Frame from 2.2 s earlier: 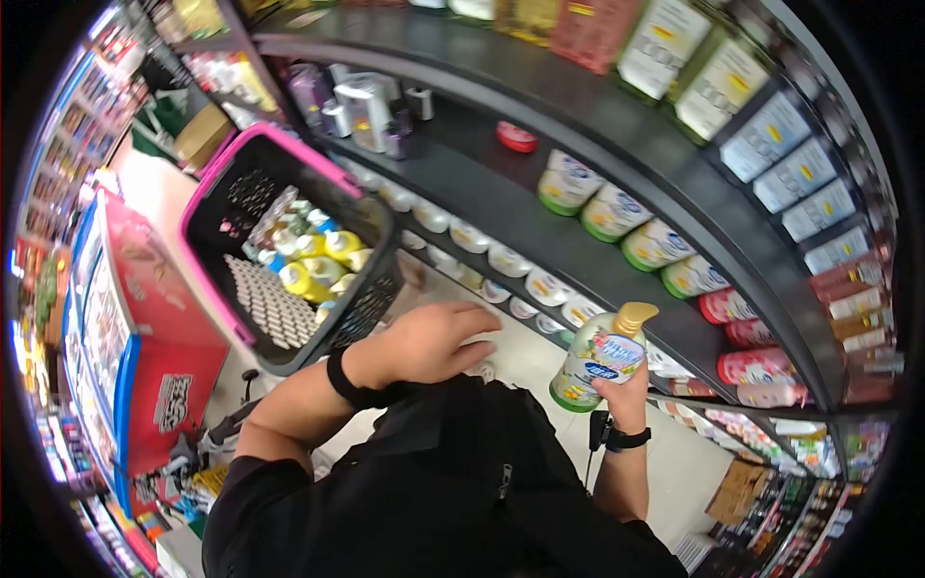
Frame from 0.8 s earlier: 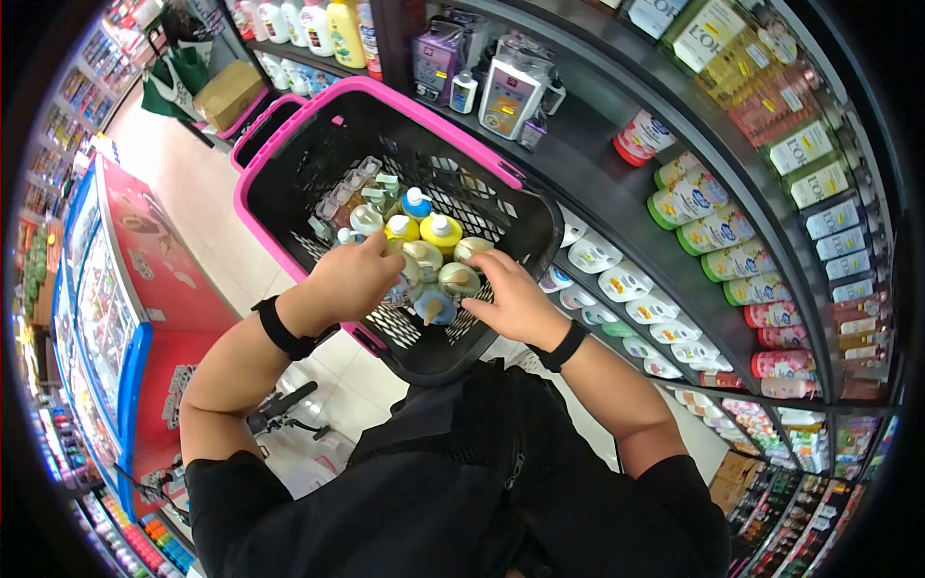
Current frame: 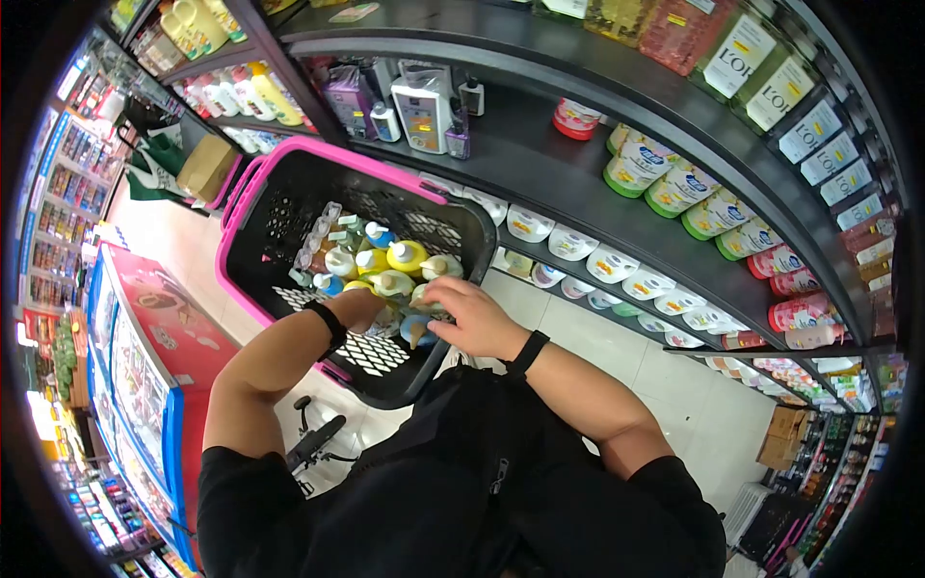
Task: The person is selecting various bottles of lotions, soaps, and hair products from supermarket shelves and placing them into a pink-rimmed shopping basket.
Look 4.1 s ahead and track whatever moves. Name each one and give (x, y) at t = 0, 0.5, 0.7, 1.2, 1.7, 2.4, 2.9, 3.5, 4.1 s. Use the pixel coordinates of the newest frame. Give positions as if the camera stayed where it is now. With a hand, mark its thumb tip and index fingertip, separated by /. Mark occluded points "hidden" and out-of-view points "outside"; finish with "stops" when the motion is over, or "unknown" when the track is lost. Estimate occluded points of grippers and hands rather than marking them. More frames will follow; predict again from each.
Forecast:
pink floral pump bottle with gold pump: (802, 312) (802, 312) (802, 312) (802, 312) (801, 316) (798, 321) (707, 316) (403, 287) (399, 313)
left hand: (365, 322)/(374, 316) (376, 317)/(371, 311) (381, 307)/(376, 297) (528, 283)/(532, 263) (589, 325)/(588, 296) (622, 325)/(623, 305) (646, 296)/(647, 277) (371, 325)/(358, 270) (396, 325)/(374, 311)
right hand: (434, 328)/(430, 303) (521, 329)/(524, 312) (608, 336)/(613, 327) (792, 336)/(798, 341) (804, 309)/(814, 307) (803, 317)/(812, 317) (699, 338)/(720, 294) (422, 331)/(404, 246) (437, 307)/(426, 265)

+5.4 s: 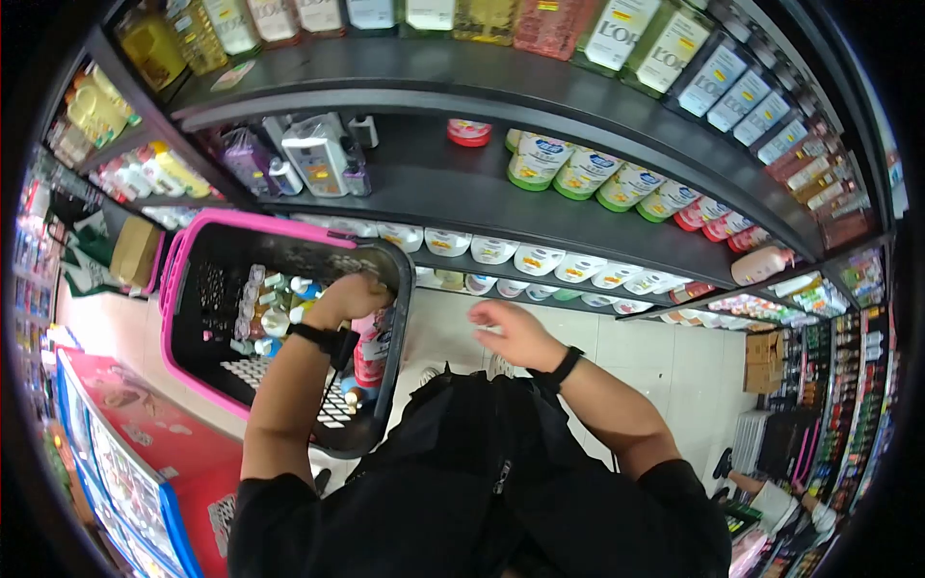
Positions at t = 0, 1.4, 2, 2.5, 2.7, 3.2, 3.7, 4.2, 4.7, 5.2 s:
pink floral pump bottle with gold pump: (371, 348) hidden hidden hidden hidden hidden (365, 322) stops
pale pink lotion pump bottle: (762, 266) (758, 264) (749, 257) (745, 260) (750, 268) (684, 310) (482, 380) (288, 366) (325, 404) (343, 386)
left hand: (387, 300)/(379, 296) (624, 332)/(622, 306) (627, 332)/(623, 306) (631, 343)/(624, 319) (635, 343)/(628, 320) (673, 339)/(677, 296) (488, 426)/(454, 364) (283, 422)/(246, 401) (305, 439)/(287, 424) (326, 428)/(309, 410)
right hand: (476, 338)/(472, 319) (769, 277)/(768, 276) (760, 269)/(761, 271) (761, 261)/(765, 254) (758, 272)/(763, 266) (696, 325)/(700, 307) (509, 397)/(496, 363) (301, 385)/(288, 363) (326, 396)/(317, 394) (362, 413)/(359, 391)

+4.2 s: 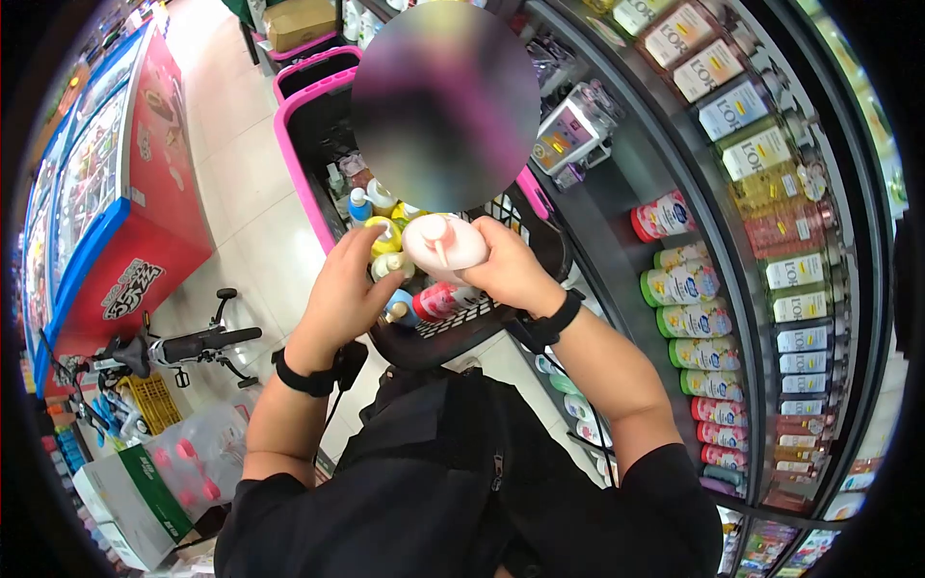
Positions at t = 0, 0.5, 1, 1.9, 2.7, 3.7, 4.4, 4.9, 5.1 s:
pale pink lotion pump bottle: (444, 244) (405, 298) (421, 297) (426, 291) (426, 291) (418, 286) (416, 278) (391, 275) (406, 269)
left hand: (400, 282)/(387, 231) (374, 310)/(374, 283) (396, 319)/(398, 291) (399, 315)/(394, 296) (397, 308)/(391, 294) (370, 239)/(372, 225) (370, 245)/(371, 229) (370, 254)/(372, 242) (372, 253)/(367, 242)
right hand: (454, 272)/(457, 244) (421, 294)/(411, 285) (419, 334)/(424, 313) (455, 349)/(466, 333) (469, 463)/(476, 452) (448, 291)/(436, 270) (430, 284)/(417, 269) (408, 272)/(401, 261) (434, 257)/(430, 245)

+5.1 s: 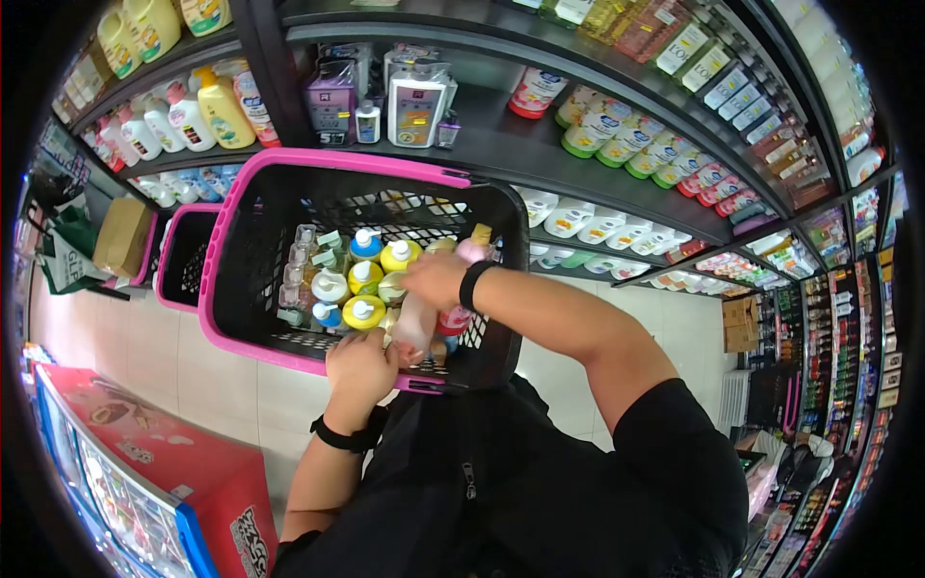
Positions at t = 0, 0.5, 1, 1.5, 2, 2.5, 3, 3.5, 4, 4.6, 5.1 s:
pink floral pump bottle with gold pump: (462, 282) (464, 287) (463, 291) (452, 292) (443, 324) (614, 324) (700, 322) (714, 265) (722, 225) (726, 214) (714, 223)
left hand: (393, 347)/(379, 343) (394, 346)/(381, 340) (394, 346)/(379, 338) (406, 348)/(387, 307) (463, 357)/(410, 277) (642, 371)/(622, 295) (710, 349)/(716, 321) (725, 275)/(724, 251) (731, 231)/(734, 212) (741, 229)/(741, 219) (734, 235)/(732, 222)
right hand: (426, 296)/(413, 291) (487, 250)/(480, 243) (477, 264)/(467, 248) (473, 285)/(468, 272) (482, 295)/(471, 228) (639, 367)/(644, 290) (720, 345)/(728, 311) (735, 273)/(739, 256) (742, 232)/(749, 219) (748, 222)/(747, 211) (736, 243)/(734, 234)

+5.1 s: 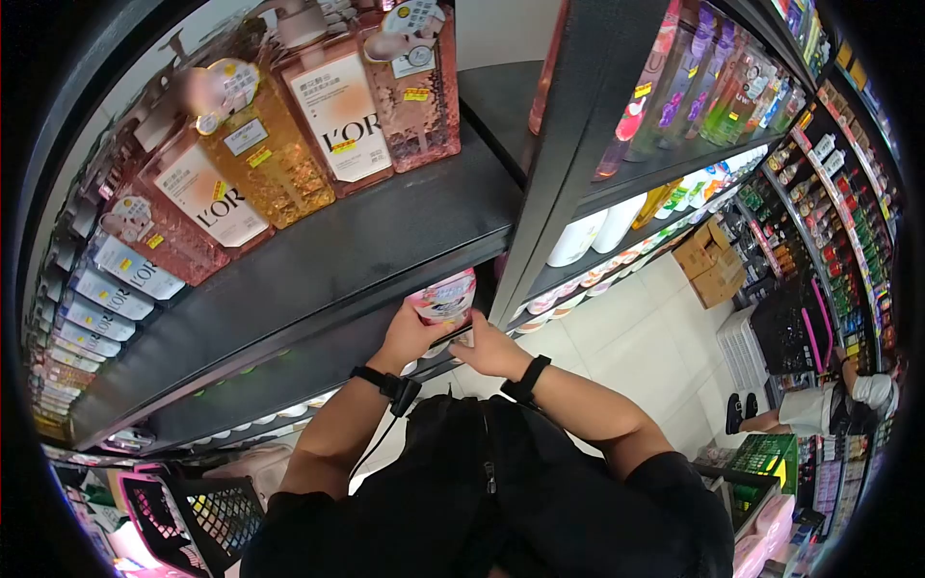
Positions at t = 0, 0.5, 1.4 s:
pink floral pump bottle with gold pump: (442, 298) (462, 294) (505, 241)
left hand: (452, 326)/(446, 296) (464, 319)/(440, 289) (355, 577)/outside
right hand: (453, 348)/(465, 313) (551, 408)/(555, 413) (468, 411)/(476, 406)

